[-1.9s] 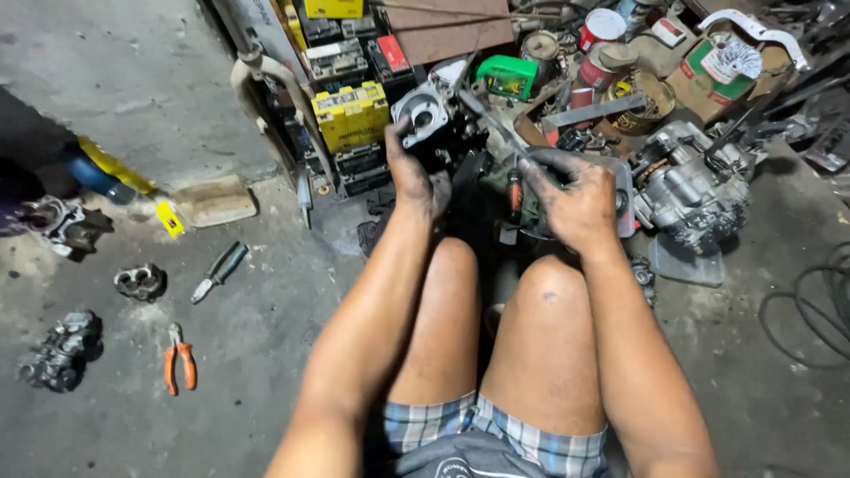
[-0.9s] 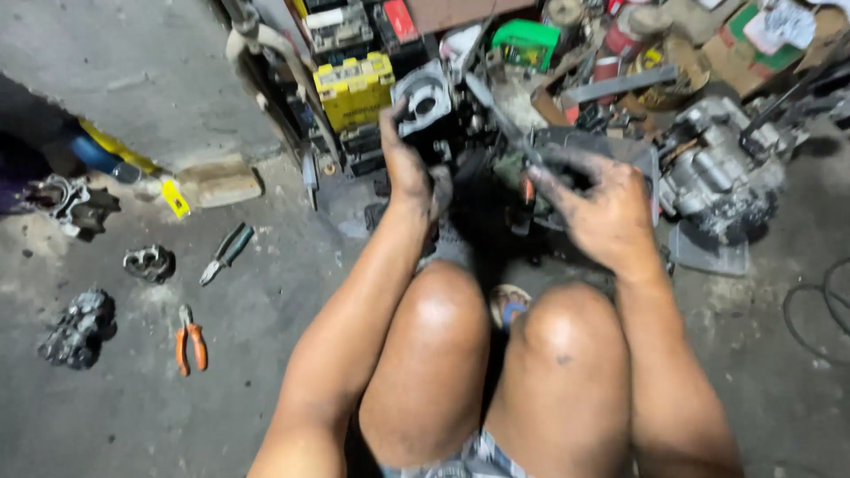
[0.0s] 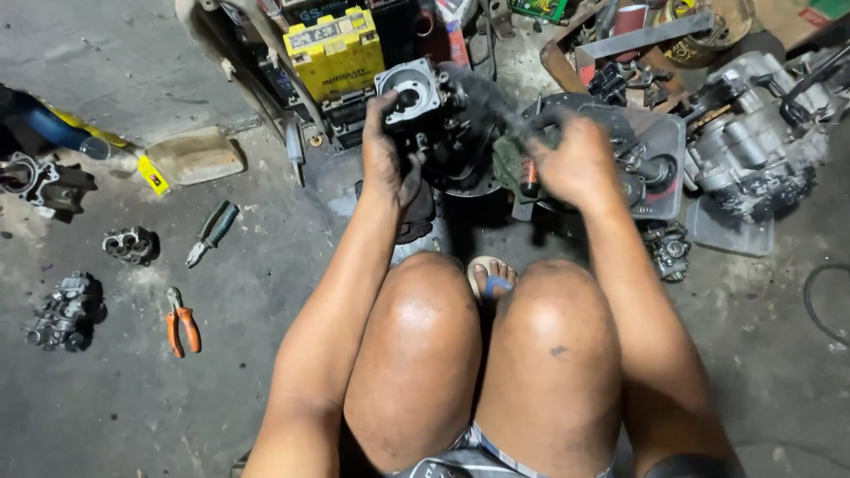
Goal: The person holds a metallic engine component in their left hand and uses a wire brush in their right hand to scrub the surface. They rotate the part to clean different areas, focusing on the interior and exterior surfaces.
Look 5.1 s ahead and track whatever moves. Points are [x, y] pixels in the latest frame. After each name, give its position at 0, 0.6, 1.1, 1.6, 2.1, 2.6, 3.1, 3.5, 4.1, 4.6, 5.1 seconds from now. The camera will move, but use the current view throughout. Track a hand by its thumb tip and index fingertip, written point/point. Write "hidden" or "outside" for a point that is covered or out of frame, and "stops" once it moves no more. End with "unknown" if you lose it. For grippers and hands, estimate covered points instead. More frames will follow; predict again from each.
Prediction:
metal carburetor body: [420, 106] [420, 108] [416, 100] [421, 107] [423, 115] [430, 105] [409, 97] [419, 96] [409, 91] [402, 84] [406, 84]
green-handled cleaning brush: [518, 126] [533, 105] [513, 119] [506, 119] [510, 122] [519, 107] [505, 145] [496, 155] [493, 129] [504, 132] [505, 138]
left hand: [389, 87]/[410, 94] [392, 87]/[413, 95] [362, 71]/[396, 87] [369, 69]/[401, 83] [385, 78]/[405, 82] [415, 99]/[402, 86] [370, 90]/[412, 94] [384, 95]/[421, 93] [386, 84]/[392, 84] [419, 92]/[365, 79] [442, 106]/[378, 82]
right hand: [536, 144]/[536, 129] [545, 127]/[547, 121] [531, 135]/[536, 133] [525, 135]/[527, 133] [532, 128]/[528, 127] [535, 127]/[531, 125] [527, 166]/[530, 155] [520, 167]/[519, 154] [511, 139]/[514, 135] [526, 151]/[528, 146] [525, 156]/[523, 146]

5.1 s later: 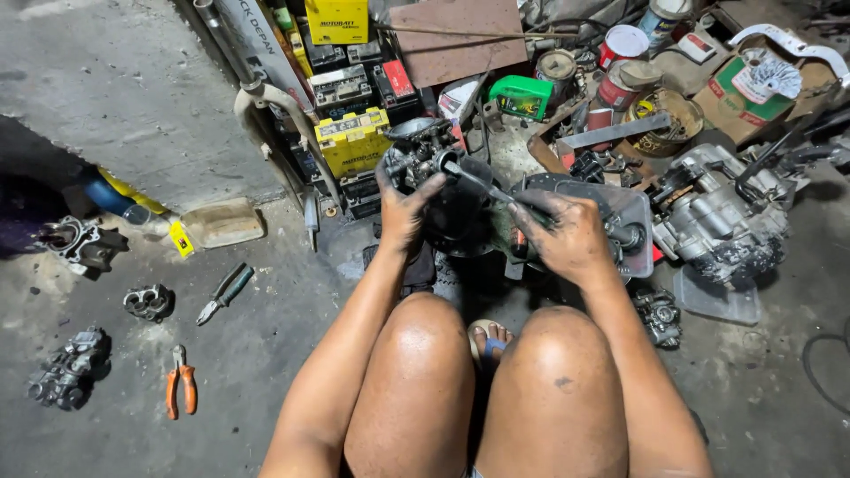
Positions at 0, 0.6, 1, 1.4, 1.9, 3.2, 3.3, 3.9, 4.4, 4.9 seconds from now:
green-handled cleaning brush: [502, 197] [500, 190] [491, 208] [516, 169] [504, 174] [519, 180] [504, 188] [497, 191] [529, 167] [495, 178]
left hand: [448, 172]/[394, 153] [406, 167]/[415, 162] [379, 158]/[411, 154] [397, 165]/[416, 159] [421, 186]/[405, 165] [448, 180]/[391, 141] [450, 181]/[391, 141] [446, 177]/[391, 144] [442, 173]/[389, 146] [448, 183]/[386, 150]
right hand: [519, 211]/[517, 203] [517, 212]/[517, 197] [508, 220]/[511, 210] [535, 187]/[529, 183] [522, 188]/[521, 184] [534, 188]/[533, 187] [515, 201]/[518, 198] [515, 206]/[513, 194] [546, 182]/[547, 176] [512, 192]/[513, 179]

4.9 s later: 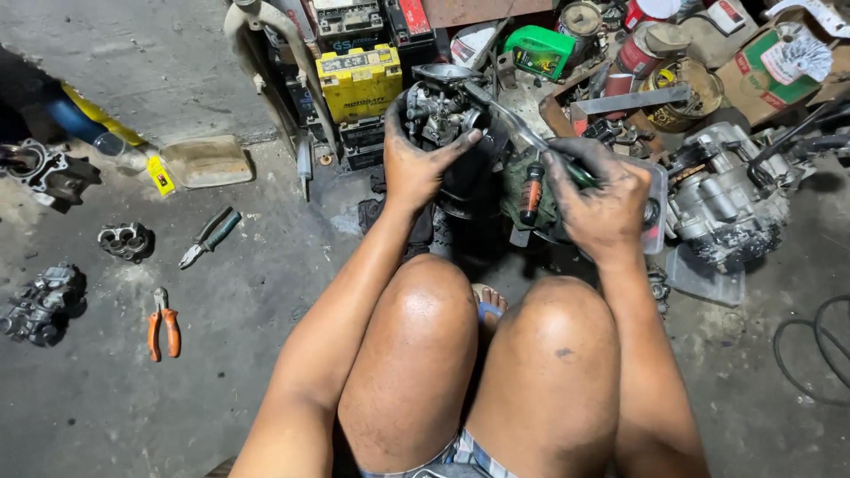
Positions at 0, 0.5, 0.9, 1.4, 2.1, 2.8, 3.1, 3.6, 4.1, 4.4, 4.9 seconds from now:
metal carburetor body: [445, 109] [436, 103] [445, 103] [439, 100] [434, 97] [429, 92] [434, 93] [435, 92] [444, 104] [458, 109] [450, 103]
green-handled cleaning brush: [531, 138] [558, 142] [549, 140] [557, 140] [570, 130] [568, 141] [552, 142] [516, 161] [535, 152] [530, 153] [573, 128]
left hand: [474, 141]/[408, 98] [467, 126]/[397, 97] [470, 133]/[409, 96] [466, 137]/[399, 90] [462, 135]/[395, 92] [461, 136]/[388, 88] [464, 141]/[392, 83] [458, 142]/[393, 87] [476, 158]/[406, 86] [483, 166]/[419, 89] [469, 151]/[407, 90]
right hand: [548, 156]/[551, 141] [575, 160]/[573, 154] [570, 158]/[572, 153] [574, 155]/[579, 138] [594, 154]/[603, 147] [590, 164]/[597, 153] [567, 155]/[568, 144] [533, 168]/[538, 157] [559, 166]/[566, 154] [553, 165]/[558, 153] [590, 143]/[595, 141]

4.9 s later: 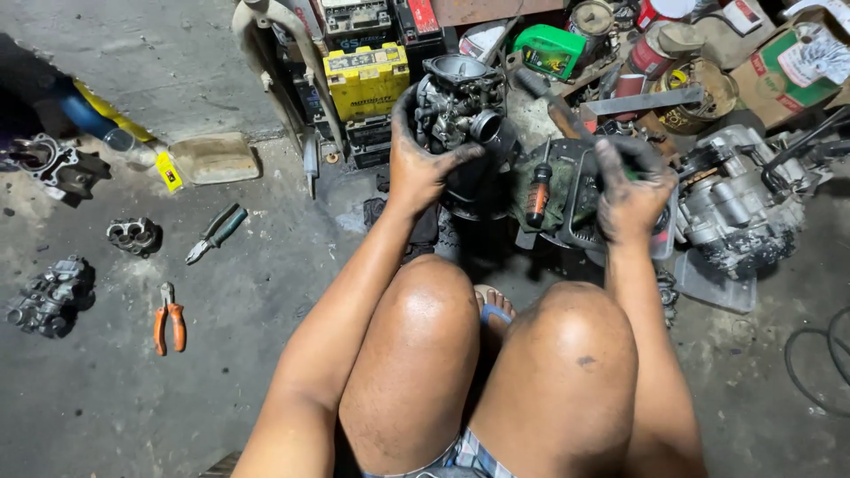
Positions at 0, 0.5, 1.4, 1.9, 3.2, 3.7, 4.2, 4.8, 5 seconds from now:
metal carburetor body: [460, 104] [460, 106] [458, 107] [467, 111] [470, 108] [442, 95] [427, 96] [436, 94] [442, 98]
green-handled cleaning brush: [583, 130] [512, 178] [538, 150] [542, 153] [542, 140] [541, 149] [518, 165] [520, 152] [508, 151]
left hand: [478, 152]/[417, 90] [486, 157]/[417, 88] [486, 152]/[416, 90] [493, 161]/[428, 90] [495, 153]/[427, 92] [452, 121]/[407, 108] [382, 94]/[401, 103] [435, 118]/[418, 119] [465, 127]/[417, 111]
right hand: [600, 145]/[606, 143] [526, 185]/[531, 179] [559, 165]/[566, 152] [562, 166]/[572, 153] [560, 157]/[569, 142] [564, 164]/[565, 161] [542, 176]/[543, 174] [545, 169]/[543, 166] [533, 177]/[531, 165]

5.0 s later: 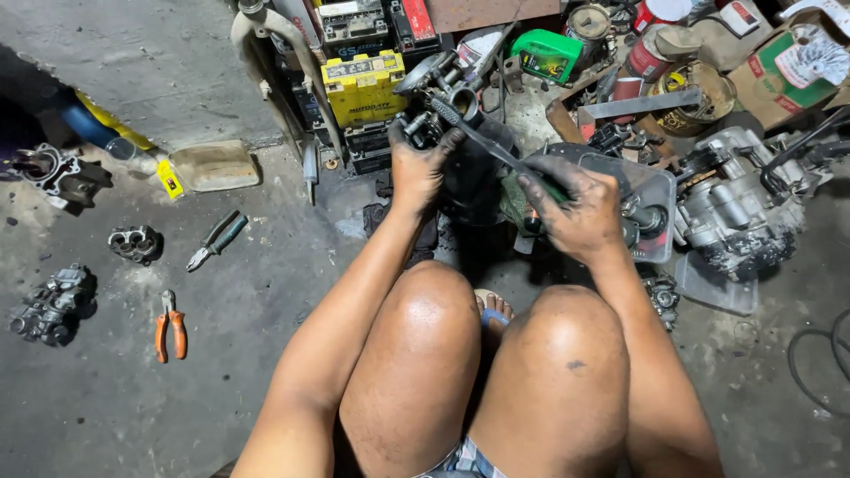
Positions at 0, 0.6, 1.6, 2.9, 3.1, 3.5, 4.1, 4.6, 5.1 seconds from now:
metal carburetor body: [437, 101] [438, 101] [451, 115] [448, 113] [446, 109] [435, 106] [450, 118] [455, 117] [453, 128]
green-handled cleaning brush: [502, 154] [535, 151] [533, 142] [545, 150] [540, 154] [550, 144] [510, 172] [539, 151] [552, 144]
left hand: [461, 130]/[413, 114] [416, 111]/[436, 132] [402, 100]/[447, 108] [380, 105]/[445, 101] [377, 110]/[442, 101] [370, 104]/[429, 94] [410, 103]/[438, 103] [414, 113]/[442, 114] [397, 93]/[442, 114]
right hand: [527, 179]/[526, 167] [556, 168]/[554, 163] [558, 158]/[557, 154] [568, 165]/[568, 163] [568, 170]/[569, 168] [574, 160]/[569, 162] [524, 190]/[524, 182] [547, 165]/[547, 152] [572, 153]/[580, 154]

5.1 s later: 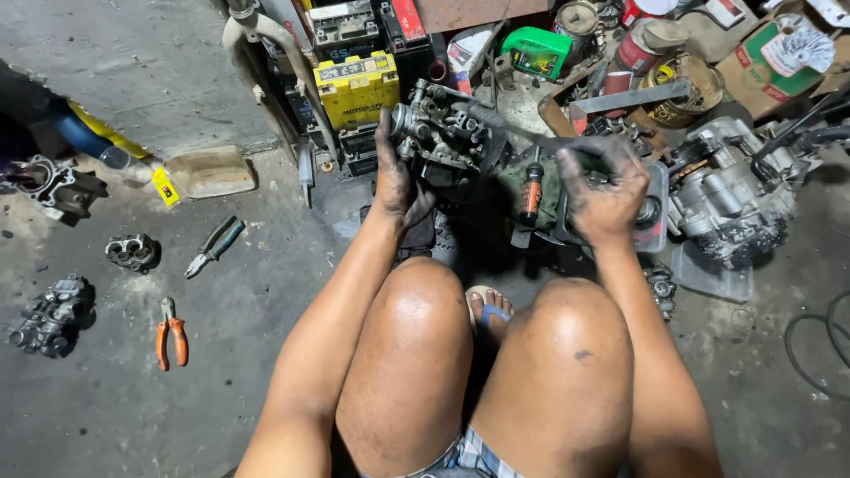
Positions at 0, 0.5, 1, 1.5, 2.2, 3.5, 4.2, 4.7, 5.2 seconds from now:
metal carburetor body: [441, 129] [446, 132] [446, 133] [450, 128] [439, 122] [449, 117] [441, 108] [445, 111] [438, 112]
green-handled cleaning brush: [541, 141] [527, 142] [545, 143] [555, 139] [510, 183] [558, 135] [540, 146] [532, 153] [532, 154]
left hand: [384, 96]/[430, 115] [389, 106]/[439, 130] [383, 108]/[431, 135] [404, 125]/[432, 125] [433, 132]/[399, 92] [455, 154]/[413, 90] [444, 139]/[403, 88] [457, 148]/[404, 86] [445, 145]/[394, 89]
right hand: [560, 149]/[568, 150] [547, 149]/[555, 146] [565, 149]/[573, 149] [579, 147]/[583, 151] [524, 192]/[526, 186] [572, 156]/[570, 160] [562, 164]/[577, 154] [548, 165]/[559, 164] [553, 172]/[553, 165]

